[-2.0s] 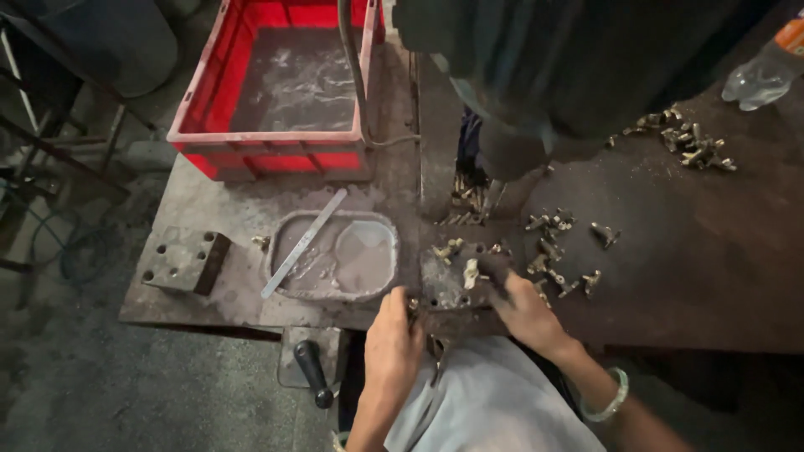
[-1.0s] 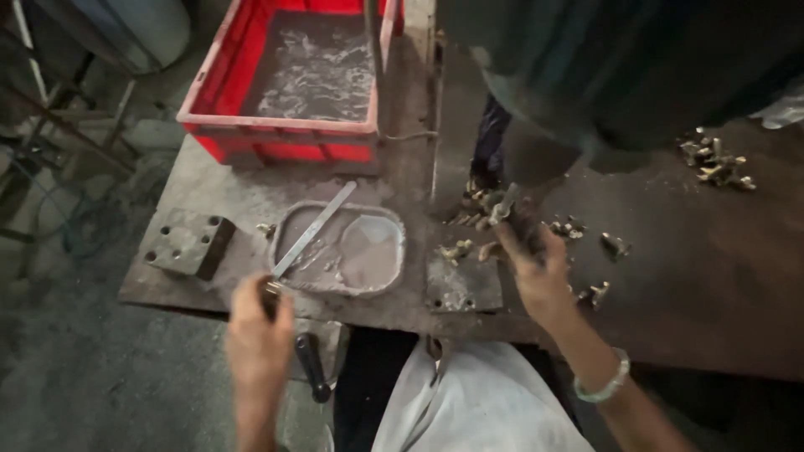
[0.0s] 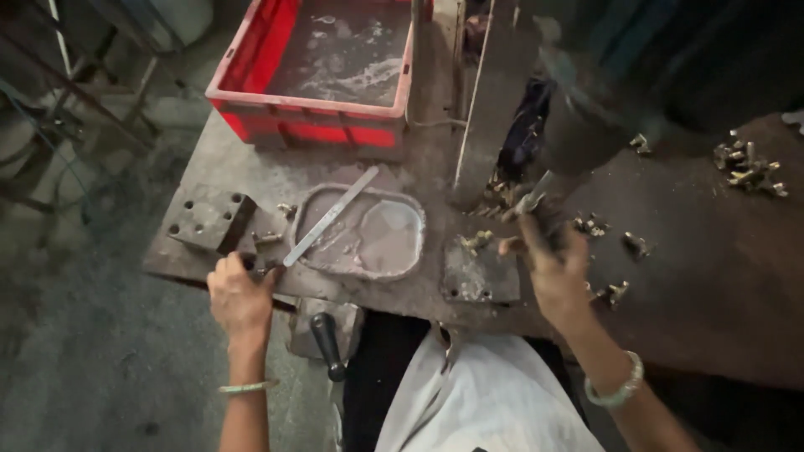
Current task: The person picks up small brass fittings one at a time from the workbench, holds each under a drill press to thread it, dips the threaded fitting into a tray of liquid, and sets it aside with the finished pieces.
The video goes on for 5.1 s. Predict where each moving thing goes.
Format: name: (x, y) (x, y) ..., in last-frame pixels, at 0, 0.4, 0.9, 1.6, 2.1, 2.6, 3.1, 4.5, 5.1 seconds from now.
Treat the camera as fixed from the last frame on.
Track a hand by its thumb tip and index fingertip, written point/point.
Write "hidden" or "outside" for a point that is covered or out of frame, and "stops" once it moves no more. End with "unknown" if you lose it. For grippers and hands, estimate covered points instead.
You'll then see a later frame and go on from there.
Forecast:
brass valve fitting: hidden (250, 259) (517, 312) (521, 293) (524, 275) stops
left hand: (274, 275)/(248, 263) (262, 267)/(262, 261) (484, 316)/(495, 312) (482, 307)/(500, 281) (468, 293)/(484, 264) (439, 301)/(454, 281) (371, 277)/(387, 270) (481, 302)/(475, 293) (481, 273)/(484, 237)

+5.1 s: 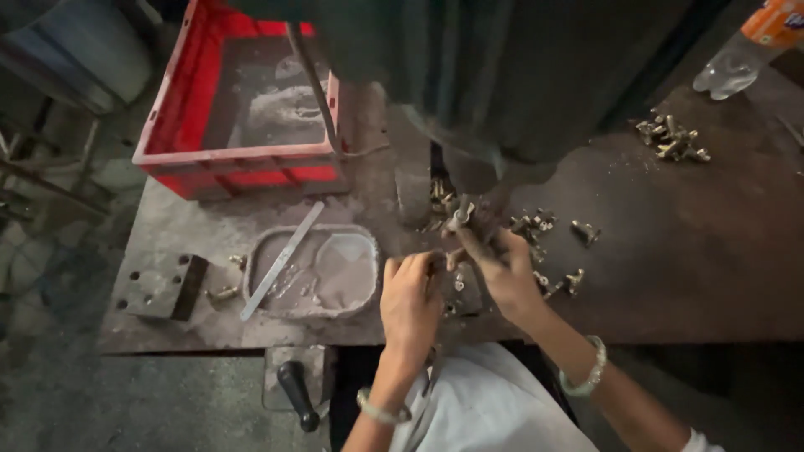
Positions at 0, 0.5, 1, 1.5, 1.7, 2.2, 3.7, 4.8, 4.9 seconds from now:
brass valve fitting: (460, 217) (456, 221) (462, 242) (431, 269) stops
brass valve fitting: (422, 262) (413, 264) (360, 203) (308, 145) hidden hidden hidden hidden hidden
brass valve fitting: (459, 281) (459, 281) (459, 281) (456, 257) (454, 247) (452, 223) (437, 232) (460, 229) (459, 232)
brass valve fitting: hidden hidden hidden hidden hidden hidden (385, 336) (459, 316) (423, 307)
left hand: (436, 287)/(433, 252) (418, 284)/(401, 253) (424, 285)/(429, 260) (328, 256)/(318, 229) (409, 294)/(405, 272) (430, 256)/(405, 224) (395, 338)/(399, 324) (455, 330)/(466, 314) (456, 337)/(468, 323)
right hand: (464, 235)/(452, 228) (464, 237)/(455, 233) (475, 276)/(476, 257) (490, 322)/(479, 309) (472, 304)/(467, 293) (465, 241)/(456, 236) stops

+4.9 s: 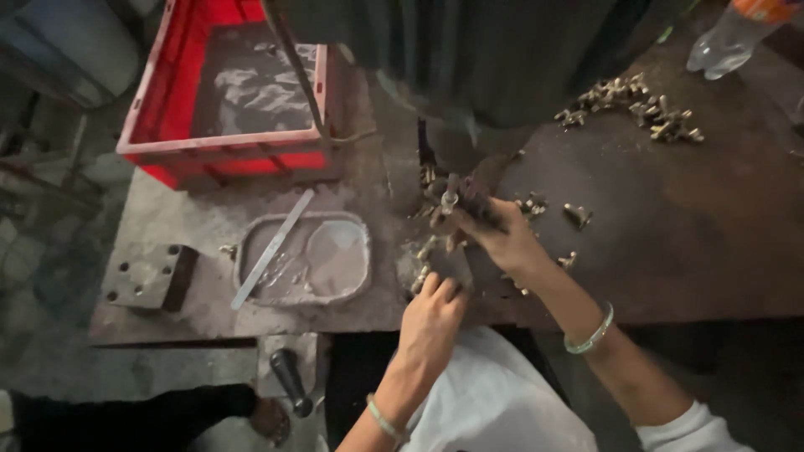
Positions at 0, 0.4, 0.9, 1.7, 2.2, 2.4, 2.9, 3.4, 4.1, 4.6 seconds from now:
brass valve fitting: (427, 247) (427, 247) (427, 247) (427, 247) (427, 247) (426, 245) (421, 261) (421, 293) (294, 282) (203, 274)
brass valve fitting: (450, 198) (452, 200) (455, 195) (449, 197) (453, 202) (454, 198) (456, 190) (454, 200) (454, 239) hidden
left hand: (453, 312)/(464, 298) (337, 286)/(343, 269) (343, 280)/(347, 269) (417, 308)/(411, 298) (423, 293)/(410, 284) (423, 267)/(416, 247) (423, 276)/(420, 259) (417, 298)/(405, 276) (422, 265)/(426, 236) (204, 281)/(198, 265)
right hand: (458, 214)/(449, 208) (453, 220)/(446, 218) (462, 214)/(450, 211) (457, 214)/(447, 209) (461, 218)/(450, 210) (458, 212)/(447, 210) (461, 215)/(453, 217) (458, 218)/(446, 211) (470, 264)/(469, 243) (483, 293)/(463, 285)

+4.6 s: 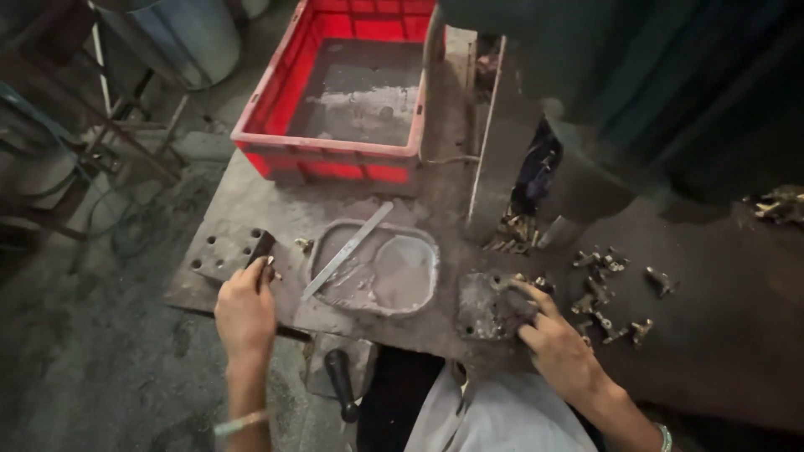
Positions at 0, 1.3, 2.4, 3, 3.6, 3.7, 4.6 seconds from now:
brass valve fitting: (269, 269) (267, 289) stops
brass valve fitting: hidden hidden (644, 233) (648, 239) (644, 237) (632, 239) (607, 251)
left hand: (269, 276)/(267, 260) (562, 301)/(561, 280) (604, 308)/(602, 293) (612, 304)/(611, 273) (591, 316)/(589, 303) (575, 330)/(572, 323) (528, 359)/(552, 336)
right hand: (536, 342)/(516, 330) (512, 278)/(515, 266) (524, 253)/(523, 240) (524, 253)/(537, 240) (517, 257)/(520, 244) (509, 255)/(512, 251) (490, 268)/(497, 265)

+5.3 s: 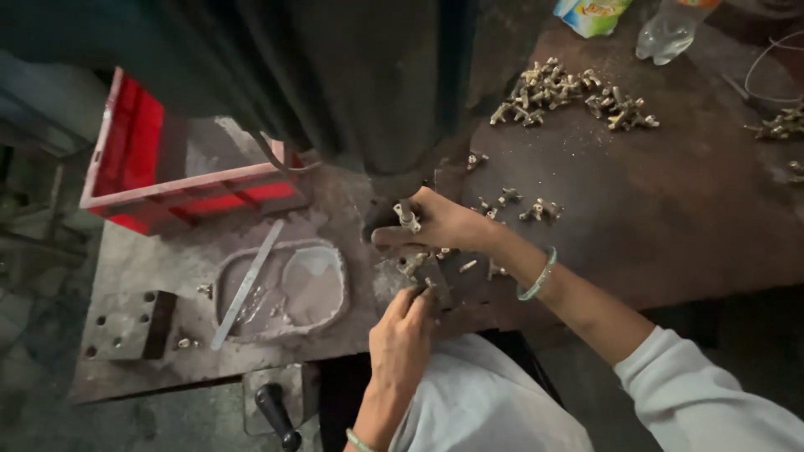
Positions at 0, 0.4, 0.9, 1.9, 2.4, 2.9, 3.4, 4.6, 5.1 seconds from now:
brass valve fitting: (413, 262) (413, 262) (413, 262) (413, 262) (413, 262) (413, 262) hidden (391, 265) hidden
brass valve fitting: (428, 286) (416, 289) (400, 293) (400, 293) (400, 293) (400, 293) (400, 293) hidden hidden
left hand: (430, 319)/(433, 289) (415, 308)/(412, 273) (461, 281)/(462, 260) (318, 319)/(325, 306) (358, 330)/(359, 320) (392, 328)/(384, 317) (402, 304)/(387, 294) (371, 268)/(341, 243) (401, 286)/(387, 267)
right hand: (376, 243)/(405, 252) (375, 242)/(412, 253) (378, 235)/(414, 240) (384, 212)/(386, 216) (377, 214)/(379, 217) (376, 216)/(375, 215) (381, 214)/(382, 217) (407, 222)/(407, 221) (442, 282)/(434, 253)

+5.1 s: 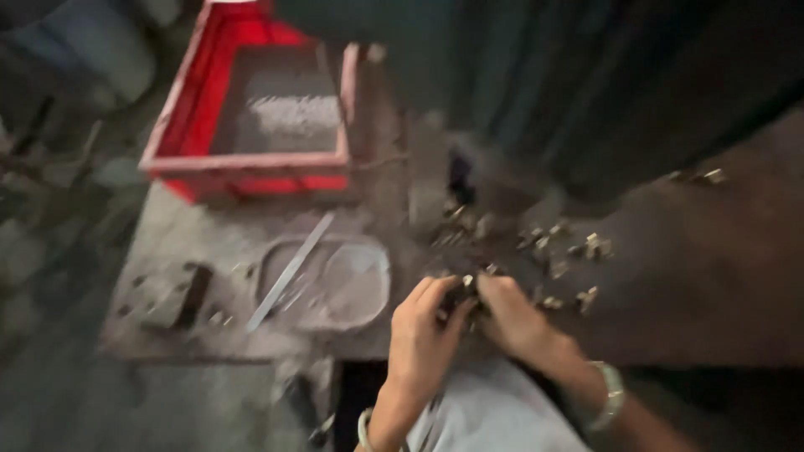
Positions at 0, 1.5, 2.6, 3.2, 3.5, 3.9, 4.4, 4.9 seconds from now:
brass valve fitting: (549, 303) (549, 303) (545, 336) (510, 313) (507, 311) (480, 318) (465, 313) (465, 313)
left hand: (467, 307)/(455, 284) (466, 355)/(452, 322) (532, 323)/(535, 320) (490, 336)/(502, 309) (507, 334)/(504, 306) (489, 331)/(483, 294) (525, 320)/(522, 307) (361, 312)/(368, 299)
right hand: (489, 309)/(487, 278) (454, 236)/(456, 249) (452, 263)/(471, 273) (450, 261)/(473, 270) (448, 260)/(476, 272) (451, 258)/(481, 275) (450, 252)/(481, 271) (460, 224)/(459, 234)

